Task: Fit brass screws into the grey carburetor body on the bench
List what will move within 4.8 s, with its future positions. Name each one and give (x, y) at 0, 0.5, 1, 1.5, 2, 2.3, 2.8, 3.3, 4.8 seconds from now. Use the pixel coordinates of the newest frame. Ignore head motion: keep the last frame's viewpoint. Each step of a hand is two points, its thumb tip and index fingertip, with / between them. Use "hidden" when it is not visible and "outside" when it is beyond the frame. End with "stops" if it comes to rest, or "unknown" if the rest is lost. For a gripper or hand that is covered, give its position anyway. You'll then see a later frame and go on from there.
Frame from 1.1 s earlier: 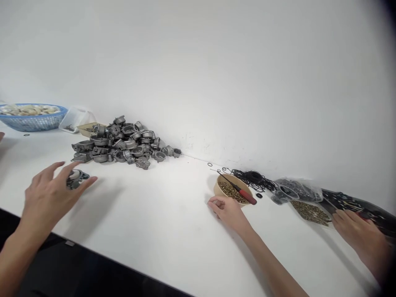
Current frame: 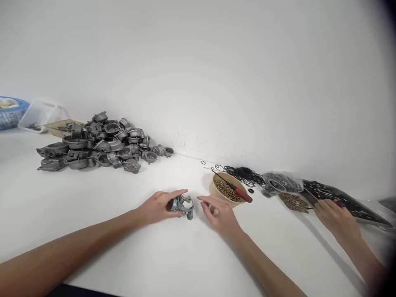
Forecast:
grey carburetor body: (183, 205) (179, 213) stops
grey metal float bowl cover: hidden hidden (152, 160) (188, 188) (191, 191) (199, 181) (182, 209) stops
left hand: (180, 214)/(187, 191) (173, 229)/(188, 199) (170, 233)/(186, 201) (173, 228)/(185, 198) (173, 224)/(185, 202) (174, 225)/(184, 205) (171, 229)/(175, 212) stops
right hand: (203, 203)/(197, 201) (162, 164)/(159, 156) (149, 162)/(150, 156) (185, 179)/(188, 179) (187, 198)/(185, 182) (192, 190)/(195, 173) (188, 204)/(187, 183) unknown

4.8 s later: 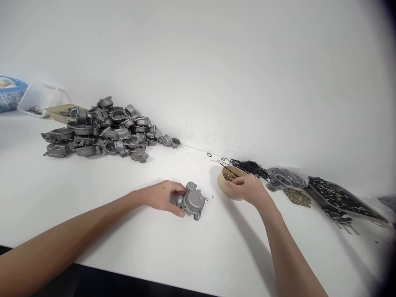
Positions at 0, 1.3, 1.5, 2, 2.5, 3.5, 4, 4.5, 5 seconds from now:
small brass screw: hidden hidden hidden hidden hidden (205, 193) (182, 181) (185, 185) (186, 194)
left hand: (184, 218)/(188, 201) (184, 217)/(188, 201) (184, 217)/(187, 201) (183, 217)/(187, 201) (183, 206)/(194, 193) (188, 197)/(204, 197) (186, 183)/(187, 179) (186, 183)/(186, 180) (186, 195)/(188, 193)
right hand: (225, 182)/(234, 194) (232, 185)/(231, 189) (232, 186)/(231, 188) (232, 187)/(231, 187) (232, 188)/(232, 185) (217, 191)/(215, 189) (221, 183)/(225, 185) (228, 187)/(235, 196) (229, 191)/(239, 201)

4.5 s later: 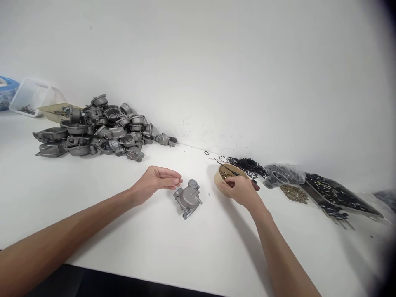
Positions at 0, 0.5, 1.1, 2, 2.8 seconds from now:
small brass screw: (180, 183) (180, 192) (180, 196) stops
left hand: (181, 181)/(181, 178) (180, 193)/(183, 191) (179, 196)/(181, 195) stops
right hand: (224, 185)/(231, 193) (225, 188)/(235, 198) (228, 189)/(238, 200) (227, 185)/(227, 186) (211, 208)/(205, 208)

